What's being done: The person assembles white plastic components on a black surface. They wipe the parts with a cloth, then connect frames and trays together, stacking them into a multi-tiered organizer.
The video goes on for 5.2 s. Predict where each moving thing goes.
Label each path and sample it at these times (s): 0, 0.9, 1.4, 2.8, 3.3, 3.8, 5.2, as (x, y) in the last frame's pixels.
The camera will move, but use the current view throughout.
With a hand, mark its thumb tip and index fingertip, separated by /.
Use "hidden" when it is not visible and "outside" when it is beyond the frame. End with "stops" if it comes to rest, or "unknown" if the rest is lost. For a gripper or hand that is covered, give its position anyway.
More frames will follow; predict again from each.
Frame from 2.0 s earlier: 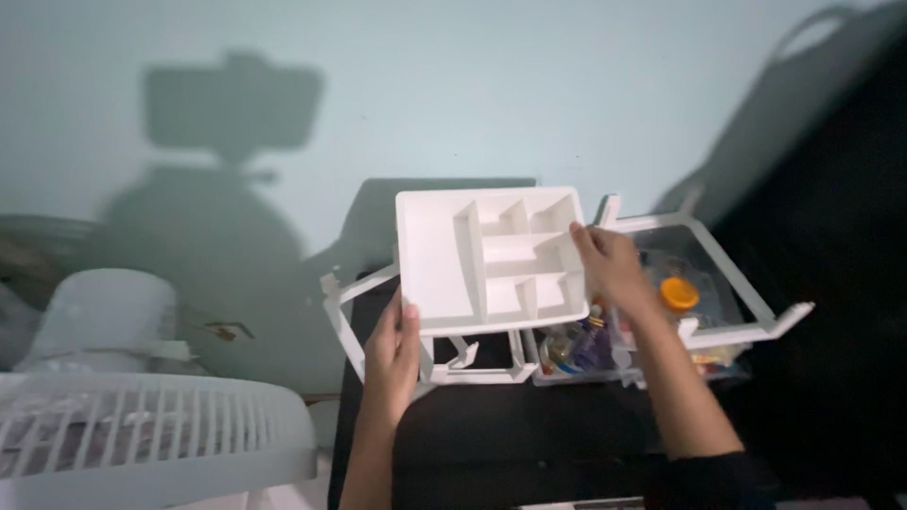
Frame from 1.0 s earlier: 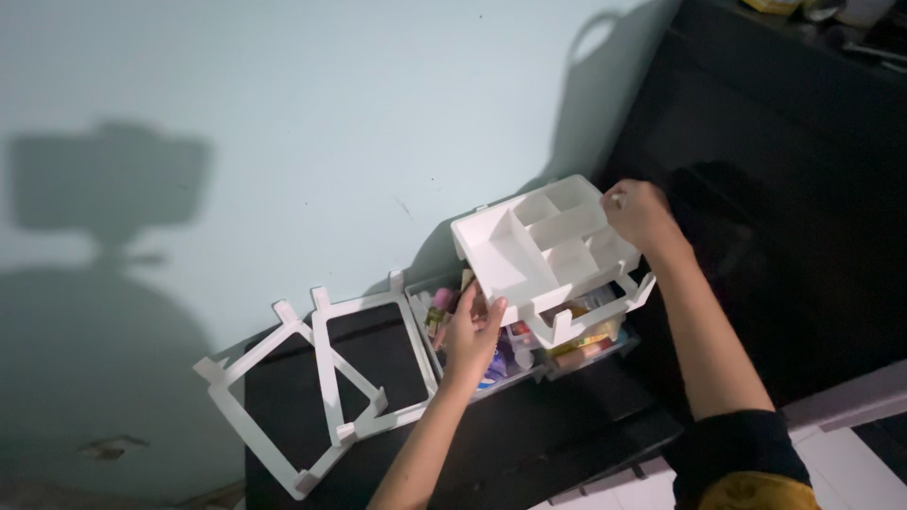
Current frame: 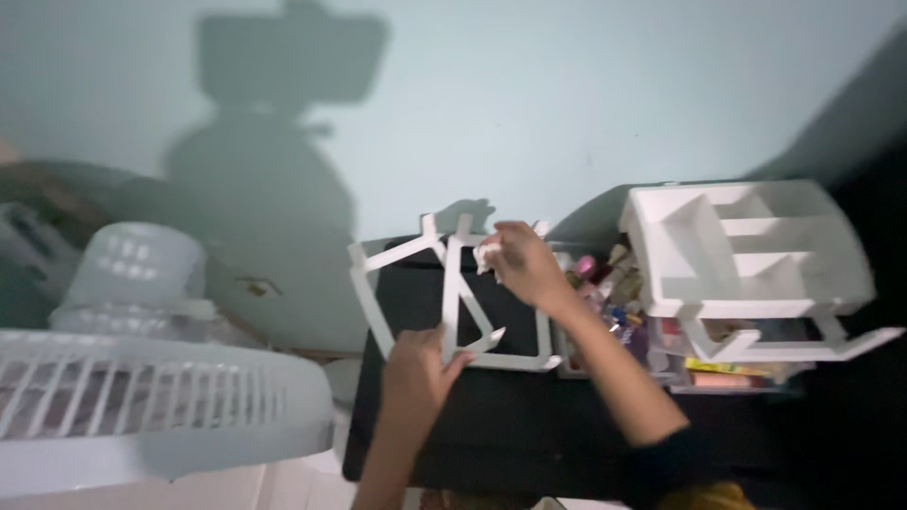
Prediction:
white plastic frame with legs: (496, 297) (480, 279) (490, 282) (508, 280) (507, 276) (493, 267) (522, 280)
crumpled white cloth: (486, 256) (489, 208) (449, 319) (455, 319) (487, 337) (465, 341) (516, 355)
left hand: (469, 351)/(441, 329) (438, 288)/(455, 266) (416, 282)/(456, 271) (422, 271)/(473, 262) (465, 272)/(477, 251) (447, 265)/(457, 247) (469, 290)/(481, 265)
right hand: (486, 252)/(484, 244) (494, 216)/(498, 199) (461, 323)/(451, 305) (464, 334)/(453, 313) (502, 350)/(484, 340) (485, 369)/(469, 345) (517, 361)/(508, 347)

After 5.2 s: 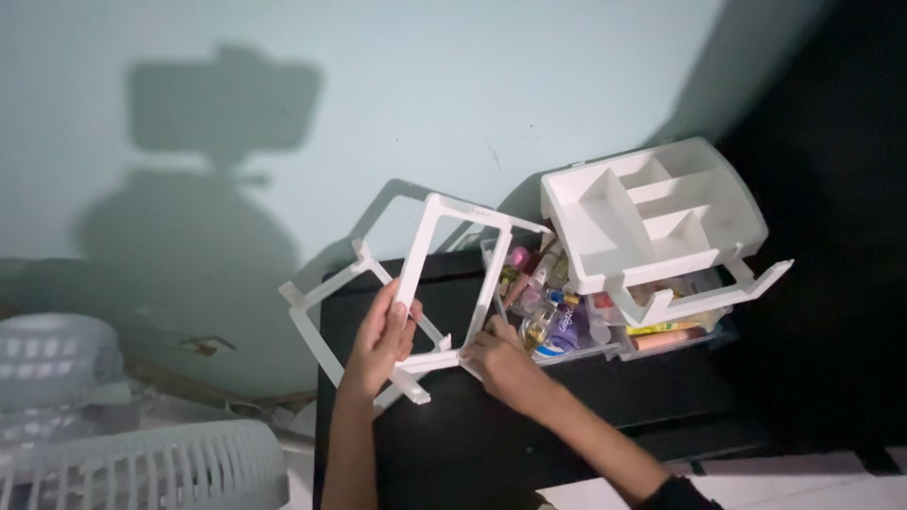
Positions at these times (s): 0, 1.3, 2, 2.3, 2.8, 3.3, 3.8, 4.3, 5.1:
white plastic frame with legs: (451, 288) (454, 308) (424, 317) (418, 312) (424, 317) (415, 308) (413, 310) (419, 331) (403, 309)
crumpled white cloth: (469, 360) (439, 236) (406, 280) (408, 277) (419, 234) (388, 294) (429, 253) (436, 280) (466, 330)
left hand: (404, 307)/(412, 280) (404, 317)/(407, 289) (392, 322)/(347, 278) (373, 306)/(353, 278) (370, 317)/(358, 279) (376, 303)/(362, 285) (357, 309)/(349, 287) (364, 311)/(356, 292) (356, 301)/(349, 282)
right hand: (471, 365)/(459, 353) (450, 260)/(438, 232) (429, 287)/(409, 275) (422, 284)/(409, 264) (470, 256)/(416, 223) (397, 317)/(390, 293) (446, 256)/(435, 231) (455, 293)/(440, 264) (486, 342)/(471, 318)

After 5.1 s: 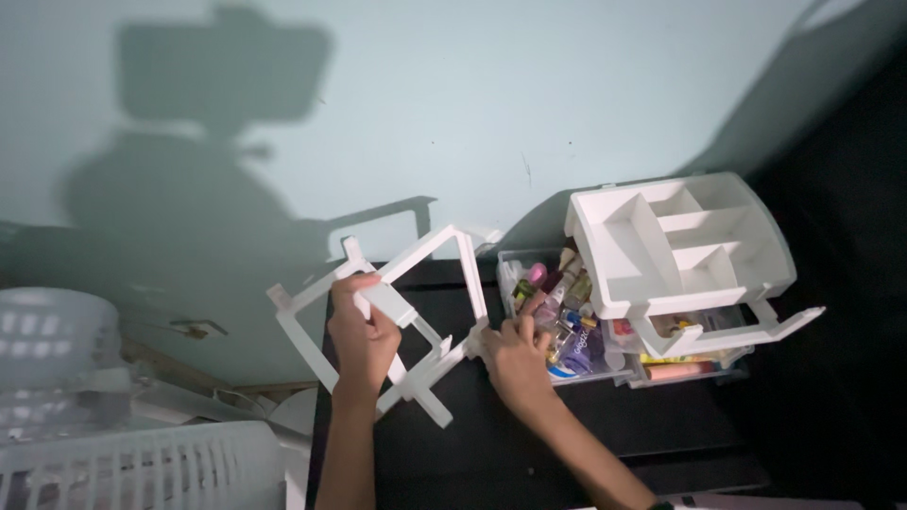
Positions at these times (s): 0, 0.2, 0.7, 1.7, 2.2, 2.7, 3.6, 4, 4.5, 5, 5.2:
white plastic frame with legs: (422, 312) (424, 310) (424, 309) (425, 303) (457, 313) (456, 310) (462, 311) (459, 311) (425, 307) (389, 288) (400, 285)
crumpled white cloth: (478, 340) (479, 339) (480, 334) (481, 319) (398, 310) (511, 243) (410, 316) (454, 377) (526, 253) (480, 298) (494, 303)
left hand: (375, 298)/(372, 278) (379, 297)/(375, 277) (375, 295)/(369, 273) (379, 300)/(372, 281) (409, 321)/(371, 271) (417, 318)/(410, 299) (417, 311)/(403, 282) (424, 305)/(407, 273) (378, 283)/(358, 261) (311, 260)/(297, 246) (331, 268)/(312, 253)
right hand: (496, 354)/(484, 328) (496, 354)/(490, 333) (470, 385)/(455, 368) (493, 320)/(478, 310) (435, 297)/(399, 298) (524, 246)/(508, 238) (458, 315)/(416, 304) (488, 370)/(450, 357) (537, 249)/(525, 237) (481, 295)/(476, 283) (489, 293)/(484, 294)

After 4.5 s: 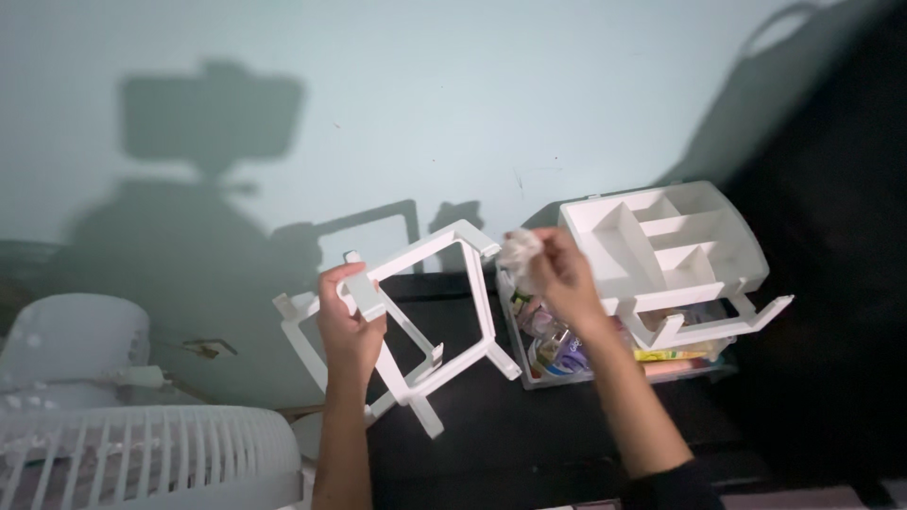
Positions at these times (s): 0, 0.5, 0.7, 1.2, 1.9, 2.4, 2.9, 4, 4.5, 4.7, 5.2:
white plastic frame with legs: (425, 309) (390, 293) (399, 290) (419, 263) (428, 225) (410, 276) (393, 280) (402, 269) (589, 182) (647, 155) (660, 186)
white plastic frame with legs: (360, 350) (360, 350) (360, 350) (360, 350) (373, 340) (421, 333) stops
crumpled white cloth: (517, 254) (476, 300) (489, 305) (523, 266) (536, 230) (502, 283) (525, 280) (526, 292) (720, 223) (807, 211) (791, 170)
left hand: (379, 288)/(360, 267) (316, 268)/(303, 256) (335, 274)/(317, 262) (338, 276)/(334, 271) (450, 364)/(448, 364) (385, 295)/(391, 267) (390, 328)/(376, 293) (401, 333)/(386, 326) (527, 294)/(515, 254) (484, 220)/(533, 225) (572, 202)/(576, 183)
right hand: (527, 250)/(516, 239) (477, 297)/(472, 286) (485, 295)/(480, 297) (525, 254)/(521, 261) (538, 231)/(541, 223) (503, 290)/(510, 269) (526, 288)/(528, 263) (529, 292)/(524, 288) (735, 228)/(736, 218) (824, 197)/(808, 205) (831, 139)/(792, 130)

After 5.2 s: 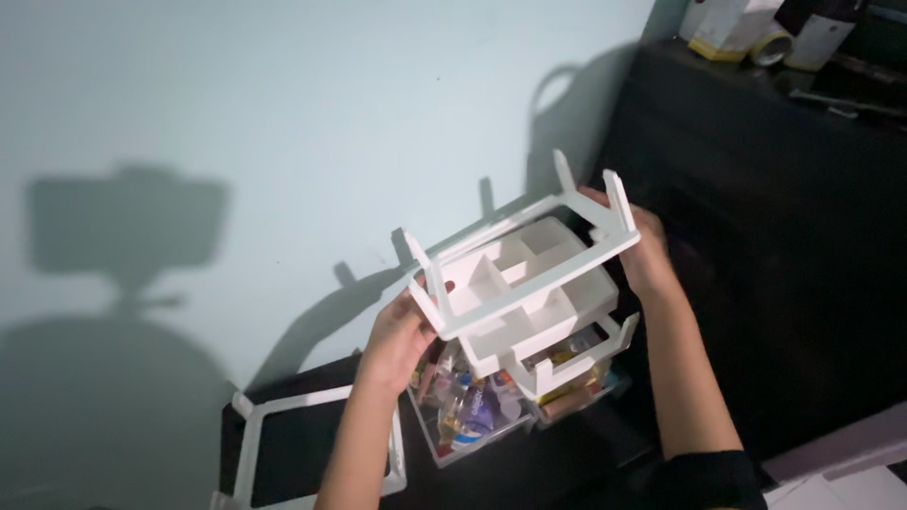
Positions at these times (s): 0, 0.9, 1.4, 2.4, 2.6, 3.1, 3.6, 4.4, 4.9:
white plastic frame with legs: (520, 259) (523, 273) stops
white plastic frame with legs: (315, 446) (315, 446) (315, 446) (319, 448) (326, 450) (326, 451) (325, 455) (328, 482) (340, 468)
crumpled white cloth: (599, 234) (628, 221) (291, 402) hidden hidden (346, 497) outside (308, 492) outside
left hand: (429, 296)/(435, 275) (446, 301)/(437, 282) (213, 477)/(203, 449) (236, 485)/(238, 464) (254, 483)/(247, 466) (252, 485)/(244, 464) (246, 489)/(241, 467) (254, 492)/(204, 490) (257, 444)/(250, 434)
right hand: (616, 206)/(590, 202) (646, 223)/(640, 207) (312, 401)/(298, 385) (275, 509)/(254, 506) outside (359, 494)/(340, 498) outside (315, 492)/(299, 494) outside

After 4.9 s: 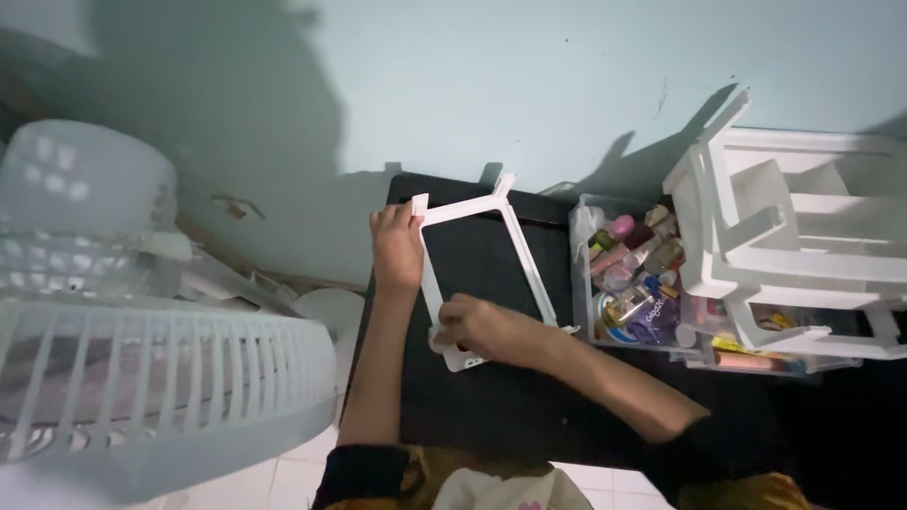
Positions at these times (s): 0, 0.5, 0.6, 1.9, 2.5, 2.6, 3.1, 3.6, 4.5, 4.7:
crumpled white cloth: (438, 339) (478, 339) (476, 337) (418, 308) (429, 311) (426, 310) (431, 349) (426, 345) (428, 339) (432, 338)
left hand: (419, 218)/(415, 205) (426, 214)/(404, 189) (443, 244)/(416, 216) (410, 313)/(404, 290) (403, 279)/(396, 253) (398, 267)/(394, 246) (398, 247)/(397, 233) stops
right hand: (457, 344)/(436, 344) (493, 344)/(475, 343) (492, 347)/(475, 344) (426, 320)/(413, 313) (445, 324)/(430, 315) (445, 322)/(425, 312) (454, 353)/(433, 364) (442, 380)/(434, 378) (440, 346)/(428, 342) (444, 363)/(438, 354)

